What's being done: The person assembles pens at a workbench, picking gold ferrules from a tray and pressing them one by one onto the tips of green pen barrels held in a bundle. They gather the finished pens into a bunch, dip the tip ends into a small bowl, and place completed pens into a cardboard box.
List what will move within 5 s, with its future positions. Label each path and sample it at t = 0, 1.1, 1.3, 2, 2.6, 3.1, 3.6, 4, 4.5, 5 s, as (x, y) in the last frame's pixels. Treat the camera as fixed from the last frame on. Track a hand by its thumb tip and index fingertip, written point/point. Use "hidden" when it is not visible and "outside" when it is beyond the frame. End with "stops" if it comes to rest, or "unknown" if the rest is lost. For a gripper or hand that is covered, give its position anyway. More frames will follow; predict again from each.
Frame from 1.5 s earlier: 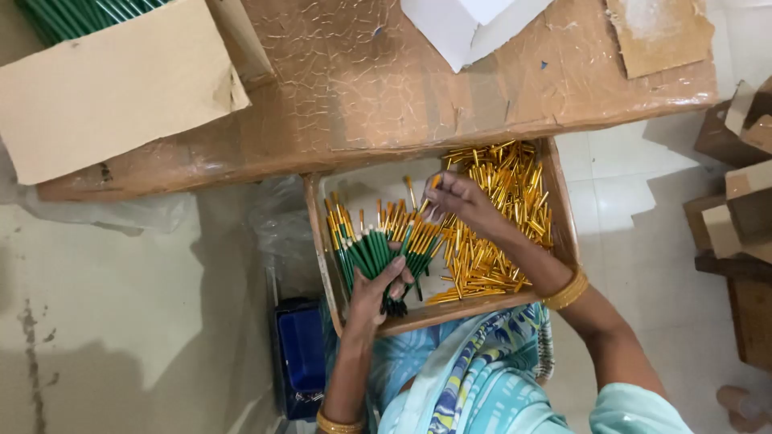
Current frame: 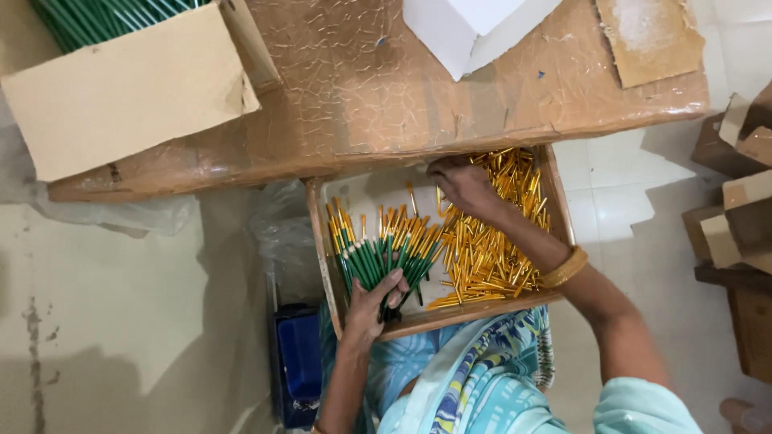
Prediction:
bundle of bare green handles: (376, 270) (393, 266) (411, 278) (376, 265) (389, 265) (379, 277) (378, 266) (391, 257) (396, 277) (376, 275)
gold ferrule tip: hidden hidden hidden (437, 204) (442, 227) hidden hidden hidden hidden hidden
gold ferrule tip: hidden hidden hidden hidden hidden hidden (453, 180) (446, 209) hidden hidden
left hand: (396, 272)/(396, 255) (420, 268)/(420, 260) (403, 285)/(405, 262) (396, 268)/(398, 254) (415, 268)/(414, 258) (394, 282)/(393, 269) (399, 268)/(399, 250) (414, 258)/(418, 244) (394, 278)/(393, 259) (388, 271)/(390, 261)
right hand: (433, 178)/(431, 172) (440, 227)/(437, 229) (434, 231)/(436, 240) (430, 206)/(431, 206) (439, 224)/(438, 227) (469, 185)/(460, 175) (448, 181)/(448, 176) (445, 205)/(443, 209) (442, 214)/(440, 211) (413, 214)/(428, 209)

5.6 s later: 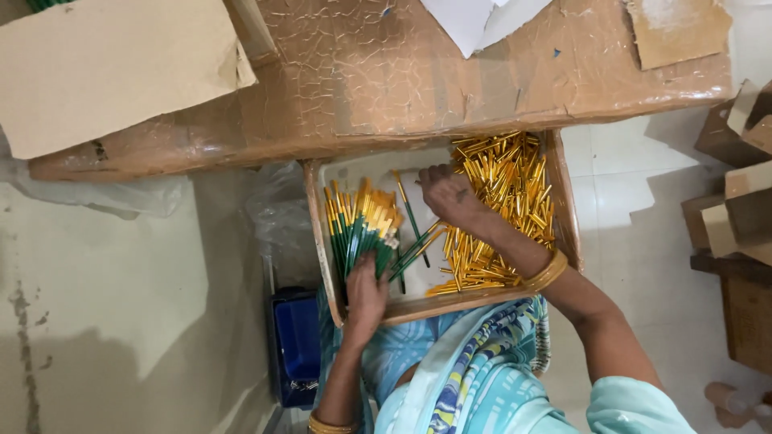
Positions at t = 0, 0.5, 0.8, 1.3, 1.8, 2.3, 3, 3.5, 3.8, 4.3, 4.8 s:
bundle of bare green handles: (382, 256) (380, 257) (382, 262) (371, 255) (394, 239) (389, 250) (388, 252) (335, 260) (384, 267) (414, 249) (380, 258)
gold ferrule tip: hidden hidden hidden hidden hidden (445, 190) (417, 204) (390, 217) (390, 217) (390, 217) hidden
left hand: (383, 270)/(376, 251) (399, 260)/(403, 250) (408, 258)/(407, 249) (393, 254)/(394, 252) (409, 238)/(405, 228) (414, 253)/(414, 241) (388, 256)/(386, 233) (360, 249)/(368, 252) (387, 273)/(379, 259) (422, 254)/(419, 232) (395, 260)/(395, 255)
right hand: (434, 185)/(438, 186) (437, 199)/(435, 206) (429, 215)/(428, 220) (405, 276)/(388, 256) (460, 181)/(454, 166) (444, 199)/(439, 198) (424, 221)/(424, 191) (395, 331)/(370, 313) (402, 357)/(381, 356) (422, 398)/(418, 414) (453, 188)/(444, 181)

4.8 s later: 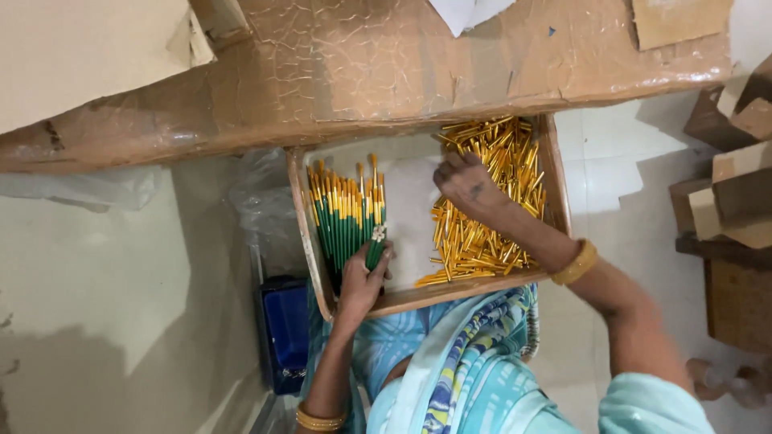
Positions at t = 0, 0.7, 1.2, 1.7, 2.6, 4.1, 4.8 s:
gold ferrule tip: hidden (451, 187) (452, 195) (424, 195) (394, 193) (394, 193) hidden
left hand: (390, 253)/(390, 248) (405, 242)/(409, 231) (412, 246)/(415, 235) (392, 241)/(385, 228) (403, 248)/(407, 238) (410, 246)/(412, 238) (386, 250)/(387, 232)
right hand: (449, 179)/(440, 172) (446, 189)/(442, 192) (447, 197)/(445, 197) (433, 201)/(432, 199) (441, 193)/(436, 200) (432, 207)/(431, 210) (429, 157)/(428, 148)

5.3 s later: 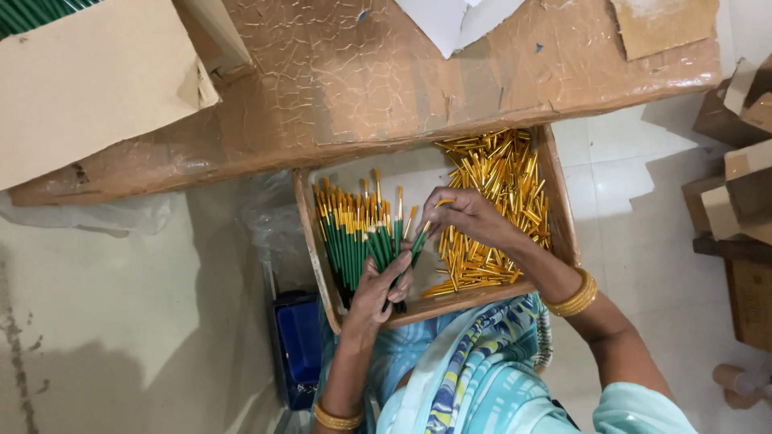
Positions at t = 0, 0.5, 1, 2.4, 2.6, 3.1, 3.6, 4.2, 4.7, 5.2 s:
bundle of bare green handles: (382, 254) (374, 266) (382, 258) (383, 256) (389, 256) (387, 255) (367, 264) (382, 258) (391, 257) (369, 270)
left hand: (405, 257)/(410, 251) (388, 268)/(389, 260) (398, 260)/(405, 247) (400, 258)/(407, 252) (403, 263)/(408, 251) (401, 263)/(405, 253) (386, 268)/(382, 249) (399, 262)/(408, 252) (407, 263)/(410, 253) (385, 268)/(392, 259)
right hand: (432, 209)/(426, 218) (447, 163)/(441, 154) (434, 199)/(427, 209) outside/(603, 432) outside/(606, 421) (449, 167)/(455, 162) (450, 160)/(452, 149) (440, 202)/(436, 209) (430, 214)/(429, 219) (425, 187)/(427, 184)

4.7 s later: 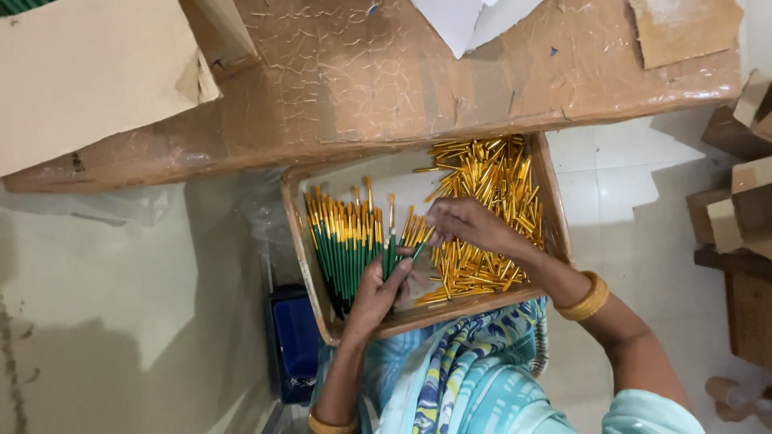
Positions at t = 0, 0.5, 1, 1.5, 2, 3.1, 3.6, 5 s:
bundle of bare green handles: (390, 257) (367, 269) (383, 264) (392, 264) (378, 264) (371, 264) (378, 260) (371, 272)
gold ferrule tip: hidden (435, 181) (437, 220) hidden hidden hidden hidden hidden
left hand: (406, 264)/(409, 254) (384, 268)/(391, 258) (403, 268)/(410, 264) (394, 269)/(390, 251) (390, 268)/(394, 249) (383, 264)/(388, 253) (388, 266)/(388, 243) (382, 270)/(386, 261)
right hand: (431, 215)/(429, 220) (427, 188)/(429, 185) (436, 218)/(432, 222) (432, 212)/(434, 209) (441, 186)/(440, 184) (451, 193)/(450, 181) (446, 167)/(450, 153) (447, 188)/(437, 176)

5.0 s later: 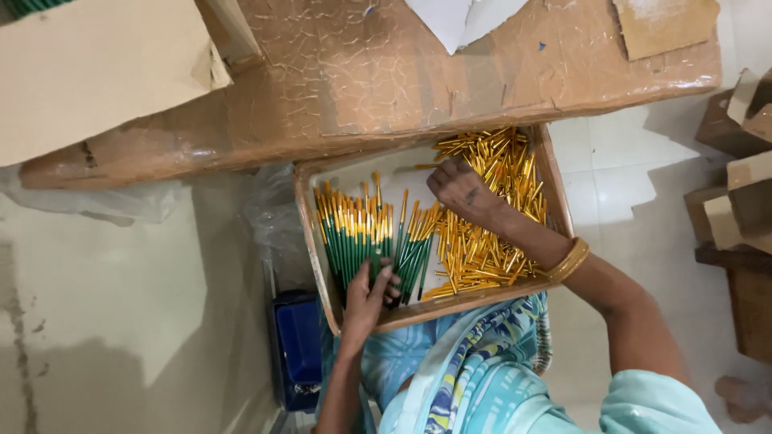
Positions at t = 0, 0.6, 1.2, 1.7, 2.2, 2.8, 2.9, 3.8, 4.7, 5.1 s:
bundle of bare green handles: (375, 270) (404, 256) (385, 255) (400, 255) (407, 258) hidden hidden hidden hidden hidden
gold ferrule tip: hidden hidden hidden (427, 198) (425, 223) hidden hidden hidden hidden hidden
left hand: (385, 268)/(389, 260) (408, 263)/(429, 263) (391, 262)/(393, 253) (393, 266)/(405, 254) (407, 267)/(409, 263) outside outside outside (174, 71)/(134, 35) (285, 12)/outside
right hand: (448, 187)/(439, 175) (437, 206)/(431, 213) (430, 191)/(428, 176) (426, 203)/(424, 204) (423, 231)/(424, 229) (502, 166)/(501, 164) (510, 159)/(511, 159) (478, 168)/(537, 86) (519, 188)/(546, 116) (668, 135)/(567, 133)

